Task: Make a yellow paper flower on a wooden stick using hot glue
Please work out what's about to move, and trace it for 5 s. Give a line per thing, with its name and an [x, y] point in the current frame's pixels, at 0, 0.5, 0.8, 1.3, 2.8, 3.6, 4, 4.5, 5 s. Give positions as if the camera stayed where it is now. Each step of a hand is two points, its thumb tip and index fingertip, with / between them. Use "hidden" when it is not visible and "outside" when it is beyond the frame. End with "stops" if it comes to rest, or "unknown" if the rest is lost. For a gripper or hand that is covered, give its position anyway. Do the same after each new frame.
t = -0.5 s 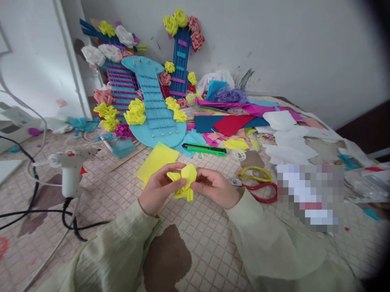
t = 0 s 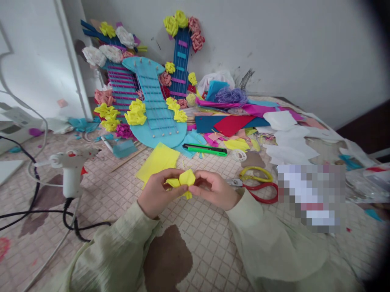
folded yellow paper petals: [184, 182] [184, 184] [180, 183] [178, 180] [182, 191] [183, 193] [185, 193] stops
thin wooden stick: hidden hidden [194, 180] [199, 179] [184, 179] [185, 182] [186, 183] stops
left hand: [189, 185]/[186, 176] [188, 185]/[185, 183] [186, 182]/[184, 179] [183, 176]/[179, 172] [188, 181]/[188, 178] [189, 184]/[190, 181] [190, 187]/[190, 181] [190, 185]/[191, 184] [191, 188]/[192, 184]
right hand: [190, 189]/[189, 187] [190, 187]/[189, 185] [200, 176]/[197, 175] [205, 181]/[205, 183] [204, 183]/[188, 179] [196, 183]/[193, 176] stops

